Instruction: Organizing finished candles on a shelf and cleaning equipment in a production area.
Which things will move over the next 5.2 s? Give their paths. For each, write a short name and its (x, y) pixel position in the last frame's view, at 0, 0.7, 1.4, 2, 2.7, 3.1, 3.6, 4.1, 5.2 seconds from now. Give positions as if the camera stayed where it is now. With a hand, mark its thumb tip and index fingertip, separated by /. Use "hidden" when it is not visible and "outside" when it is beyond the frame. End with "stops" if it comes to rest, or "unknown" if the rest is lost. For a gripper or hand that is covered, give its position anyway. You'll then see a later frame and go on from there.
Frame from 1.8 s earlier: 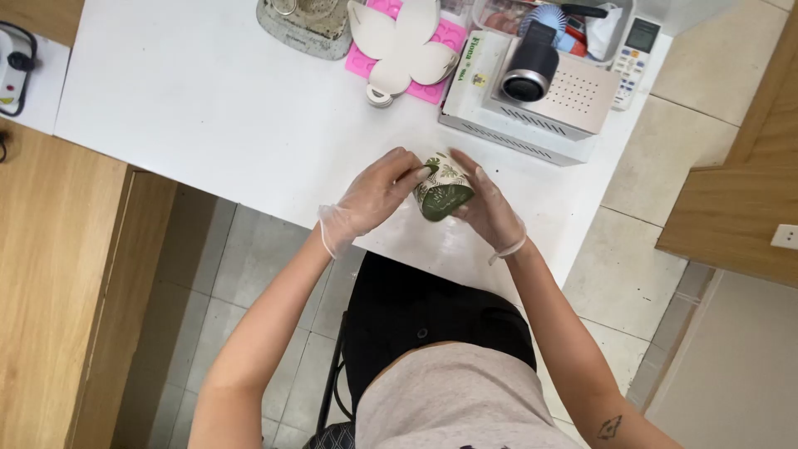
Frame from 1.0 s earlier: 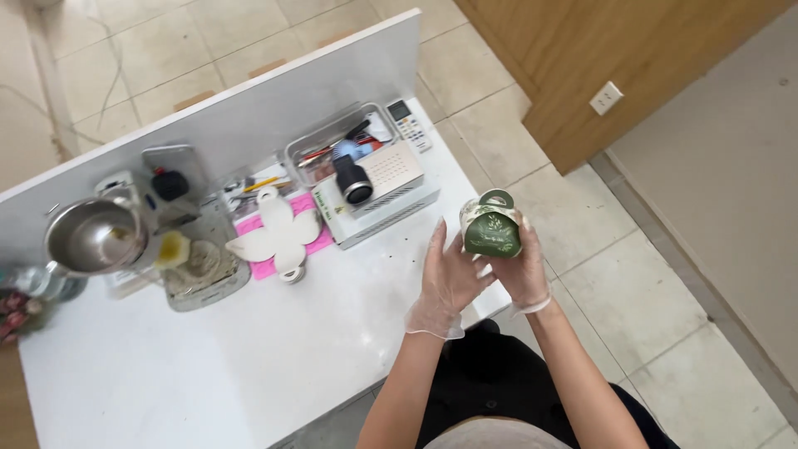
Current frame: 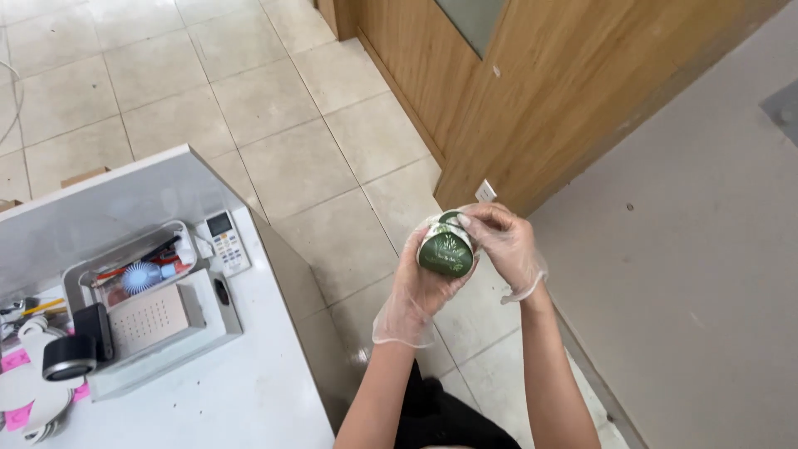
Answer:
green and white candle gift box: (446, 247) (350, 28) outside outside outside outside outside outside hidden
left hand: (422, 227)/(451, 222) (318, 57)/(349, 60) (218, 47)/(235, 39) outside outside outside outside outside outside
right hand: (465, 221)/(462, 216) (367, 13)/(363, 4) outside outside outside outside outside outside outside

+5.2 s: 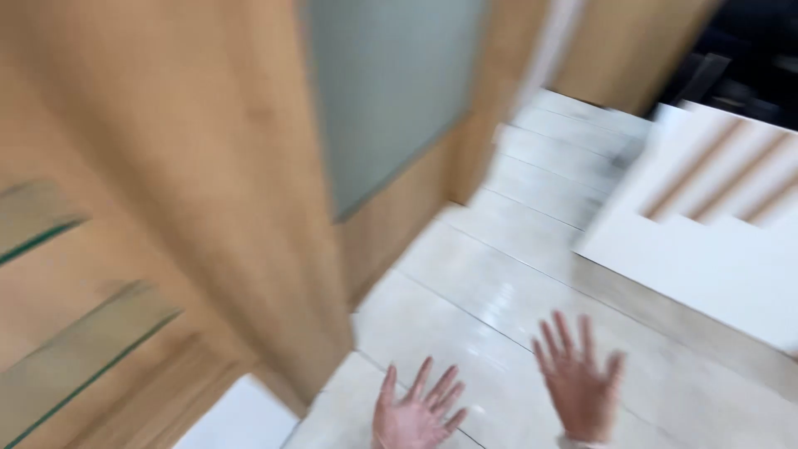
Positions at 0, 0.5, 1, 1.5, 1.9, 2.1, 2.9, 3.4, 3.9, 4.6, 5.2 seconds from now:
black patterned stool draped with a navy jacket: hidden (682, 72) (682, 72) (682, 72) (682, 72) (682, 72) (682, 72) (682, 72) (682, 72) (729, 26) outside
left hand: (388, 367)/(429, 360) (478, 317)/(494, 324) (535, 151)/(557, 151) (557, 74)/(564, 78) (546, 45)/(555, 50) (548, 38)/(564, 43) (626, 24)/(641, 28) (669, 20)/(677, 26) outside outside outside
right hand: (625, 349)/(581, 313) (733, 371)/(701, 349) (765, 166)/(741, 163) (685, 91)/(674, 95) (643, 48)/(627, 65) (650, 23)/(637, 32) (682, 49)/(674, 51) (683, 57)/(683, 58) (732, 35)/(734, 42) (763, 2)/(769, 6) outside

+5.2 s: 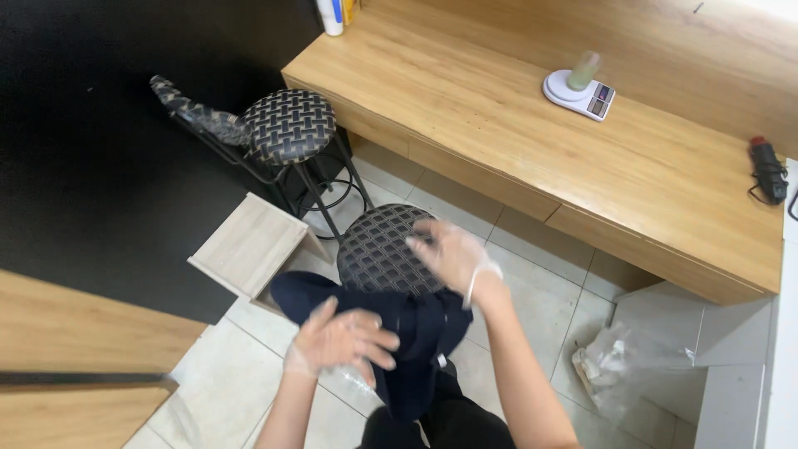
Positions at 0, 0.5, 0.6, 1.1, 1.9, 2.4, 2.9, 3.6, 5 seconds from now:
black patterned stool draped with a navy jacket: (389, 259) (385, 247) (388, 247) (362, 201) (360, 166) (371, 167) (378, 177) hidden hidden
left hand: (328, 298)/(376, 322) (361, 260)/(383, 251) (372, 253)/(405, 250) (376, 170)/(406, 166) (357, 94)/(383, 108) (356, 85)/(384, 99) (421, 185)/(425, 200) (664, 275)/(652, 293) outside
right hand: (409, 243)/(420, 227) (419, 255)/(427, 251) (434, 269)/(444, 266) (426, 214)/(430, 207) (394, 176)/(403, 172) (395, 165)/(400, 167) (499, 184)/(482, 177) (702, 304)/(682, 294) outside/(791, 406)

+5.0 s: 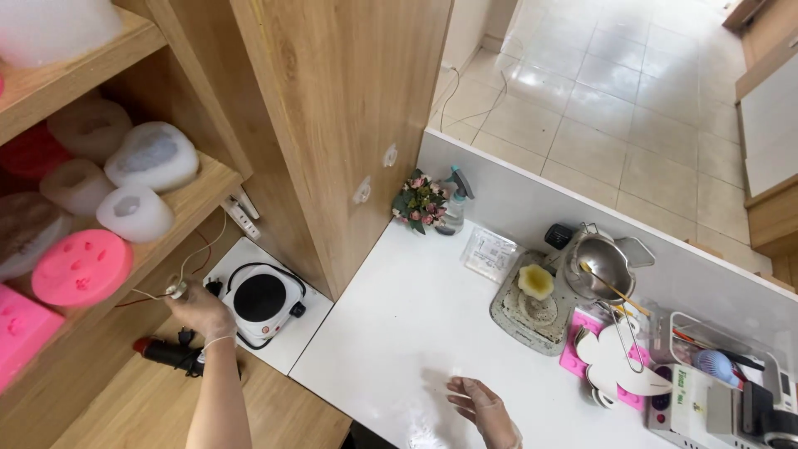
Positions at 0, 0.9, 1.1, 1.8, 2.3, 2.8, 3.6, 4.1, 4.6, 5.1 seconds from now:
white power strip: (243, 221) (243, 221) (243, 221) (242, 225) (231, 225) (225, 236) (239, 296) (269, 335) (227, 260) (253, 246)
left hand: (188, 274)/(180, 273) (196, 279)/(201, 275) (279, 276)/(282, 276) (244, 222)/(253, 213) (225, 222)/(246, 215) (235, 238)/(237, 234) (237, 278)/(245, 265) (259, 320)/(276, 306) (236, 272)/(220, 248) (248, 262)/(259, 232)
right hand: (470, 377)/(453, 380) (450, 392)/(436, 395) (450, 392)/(436, 396) (456, 398)/(444, 401) (452, 406)/(439, 410) (452, 405)/(438, 409) (421, 423)/(416, 410) (302, 348)/(310, 289) (469, 432)/(490, 404) outside/(530, 439)

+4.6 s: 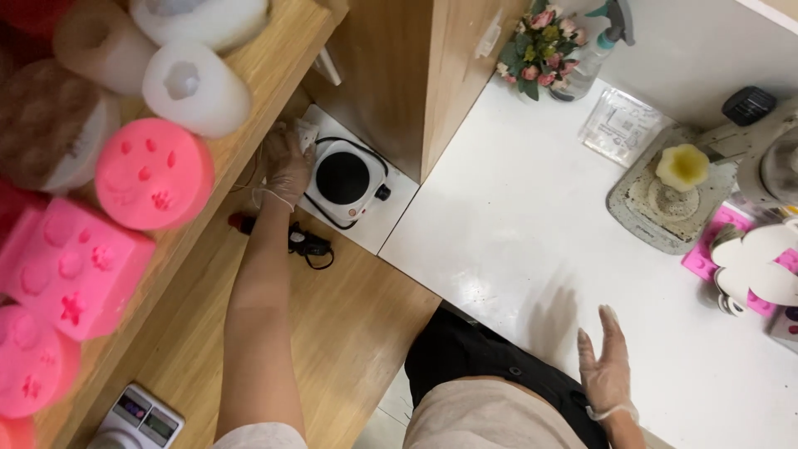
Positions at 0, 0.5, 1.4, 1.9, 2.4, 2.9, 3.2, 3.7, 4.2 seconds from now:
white power strip: (301, 135) (325, 116) (333, 141) stops
clear disposable gloves: hidden hidden hidden hidden hidden (517, 225) (618, 226) (681, 278) (632, 296)
left hand: (311, 147)/(290, 119) (321, 135)/(329, 98) (628, 319)/(599, 267) (536, 271)/(539, 276) (513, 262)/(513, 266) (493, 168)/(497, 182) (659, 268)/(641, 273) (554, 156)/(569, 157) (550, 190)/(557, 192)
right hand: (576, 333)/(602, 306) (610, 351)/(633, 337) (592, 231)/(572, 222) (538, 254)/(517, 244) (536, 272)/(516, 260) (647, 327)/(609, 307) (658, 303)/(699, 256) (682, 300)/(702, 287) (611, 303)/(639, 293)

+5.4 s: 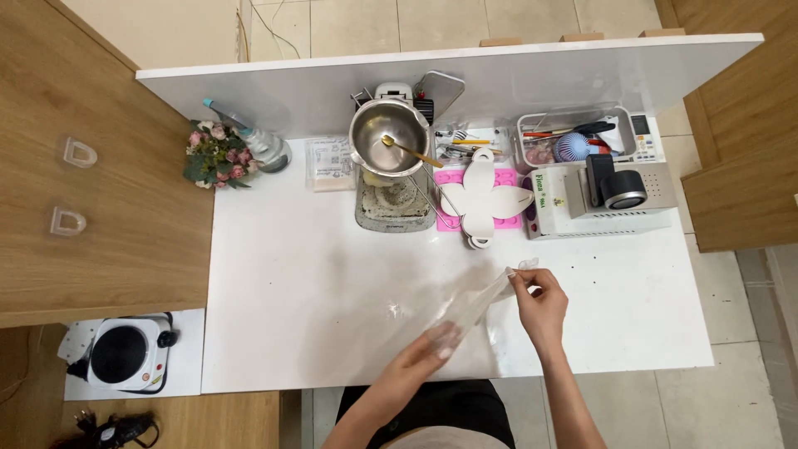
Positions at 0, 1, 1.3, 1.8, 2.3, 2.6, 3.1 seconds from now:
clear disposable gloves: (486, 297) (537, 420) (551, 371) (628, 284) (623, 220) (475, 109) (376, 110)
left hand: (444, 350)/(451, 325) (525, 386)/(525, 375) (513, 365)/(513, 358) (633, 293)/(625, 271) (567, 291)/(547, 270) (516, 323)/(504, 311) (477, 355)/(464, 338)
right hand: (513, 275)/(514, 277) (553, 400)/(542, 377) (585, 385)/(592, 329) (617, 302)/(627, 255) (639, 178)/(634, 157) (471, 91)/(466, 72) (371, 104)/(367, 96)

